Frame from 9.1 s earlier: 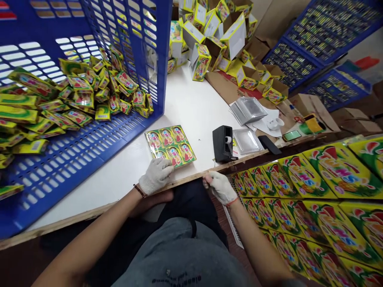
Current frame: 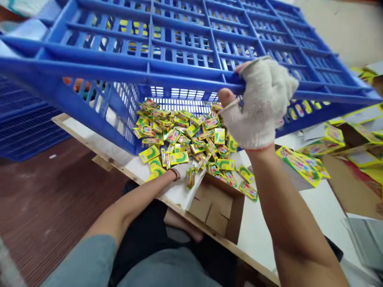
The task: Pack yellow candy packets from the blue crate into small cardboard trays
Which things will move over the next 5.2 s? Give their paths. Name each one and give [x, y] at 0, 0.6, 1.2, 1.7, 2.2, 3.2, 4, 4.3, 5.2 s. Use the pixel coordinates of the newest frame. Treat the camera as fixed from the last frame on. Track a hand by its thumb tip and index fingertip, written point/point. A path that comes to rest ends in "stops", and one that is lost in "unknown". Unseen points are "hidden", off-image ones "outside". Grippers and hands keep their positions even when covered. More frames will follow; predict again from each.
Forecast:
blue plastic crate: [180, 80] [172, 80] [177, 96] stops
small open cardboard tray: [217, 207] [217, 207] [217, 207] [223, 202] [240, 212] [246, 214] stops
yellow candy packet: hidden hidden hidden hidden [202, 188] [217, 213] stops
yellow candy packet: hidden hidden hidden hidden hidden hidden [229, 212] [235, 197] [219, 201]
yellow candy packet: hidden hidden hidden hidden [211, 173] [211, 173] [211, 173] [210, 173] [230, 182]
right hand: [215, 93]/[233, 75] [217, 96]/[232, 72] [225, 133]/[236, 103] [246, 214]/[253, 198] [253, 207]/[254, 189] [230, 221]/[223, 206] [227, 211]/[221, 192] [235, 200]/[230, 194] [239, 194]/[237, 183]

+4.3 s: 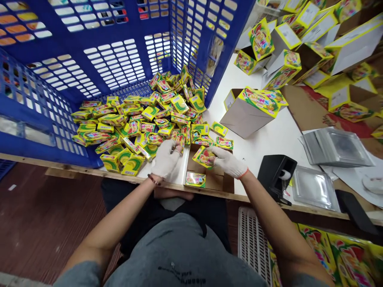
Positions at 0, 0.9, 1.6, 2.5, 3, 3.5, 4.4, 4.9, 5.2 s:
yellow candy packet: [204, 157] [196, 166] stops
yellow candy packet: [178, 143] [196, 146] [195, 155] [198, 154] stops
yellow candy packet: hidden hidden hidden [150, 140] [218, 169] [212, 183] [216, 182] stops
yellow candy packet: hidden hidden hidden hidden hidden hidden [214, 127] [216, 168] [213, 169]
left hand: [183, 149]/[182, 148] [197, 157]/[192, 141] [220, 198]/[206, 183] [148, 139]/[144, 135] [207, 185]/[203, 184] [208, 193]/[197, 190] [211, 133]/[206, 134] [216, 186]/[206, 186] [192, 138]/[187, 137]
right hand: [206, 160]/[201, 156] [204, 153]/[203, 144] [201, 154]/[195, 150] [201, 155]/[197, 155] [216, 168]/[211, 164] [214, 183]/[210, 177] [215, 155]/[212, 153] [218, 170]/[214, 163] [214, 167]/[212, 162]

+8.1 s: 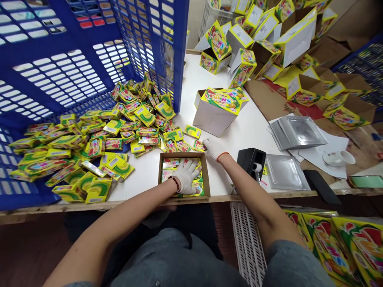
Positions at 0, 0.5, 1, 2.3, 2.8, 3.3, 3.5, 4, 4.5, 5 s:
yellow candy packet: [199, 146] [193, 174] [171, 192] [167, 196] [167, 196] [167, 196] [167, 196] [167, 196] hidden hidden
yellow candy packet: hidden hidden hidden [78, 186] [132, 197] [151, 179] [170, 164] stops
yellow candy packet: hidden hidden hidden hidden hidden [106, 181] [106, 181] [114, 184] [153, 184] [187, 192]
left hand: [199, 190]/[200, 172] [120, 175]/[116, 166] [105, 194]/[92, 180] [95, 191]/[91, 189] [128, 197]/[129, 190] [147, 188]/[154, 185] [152, 182]/[151, 167] [127, 182]/[131, 170] [146, 187]/[151, 179] [163, 196]/[166, 191]
right hand: [204, 151]/[202, 146] [200, 182]/[198, 171] [177, 193]/[176, 190] [173, 175]/[175, 173] [179, 177]/[175, 174] [162, 174]/[162, 172] [177, 166]/[175, 162] [175, 165]/[173, 163] [164, 172]/[162, 173] [192, 186]/[189, 183]

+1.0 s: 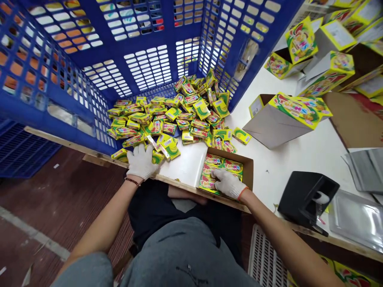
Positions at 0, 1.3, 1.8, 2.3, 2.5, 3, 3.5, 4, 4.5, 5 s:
yellow candy packet: hidden [142, 149] [175, 173] [204, 162] [219, 156] [211, 157] [212, 157] [213, 156] [213, 156] hidden
yellow candy packet: hidden hidden hidden [171, 151] [171, 151] [168, 156] [207, 166] [232, 186] [227, 186] hidden
yellow candy packet: hidden hidden hidden hidden hidden [182, 147] [182, 147] [182, 147] [184, 149] [205, 146]
left hand: [157, 162]/[151, 148] [151, 158]/[148, 155] [172, 172]/[173, 167] [198, 169]/[205, 168] [200, 165]/[203, 152] [175, 159]/[180, 150] [195, 168]/[201, 163] [207, 182]/[209, 178] [177, 149]/[186, 144] [194, 152]/[193, 153]
right hand: [214, 185]/[213, 182] [214, 167]/[215, 166] [219, 171]/[215, 167] [214, 161]/[210, 160] [225, 159]/[222, 155] [218, 158]/[215, 156] [214, 160]/[209, 161] [233, 184]/[229, 181] [227, 186]/[225, 185] [210, 156]/[208, 157]

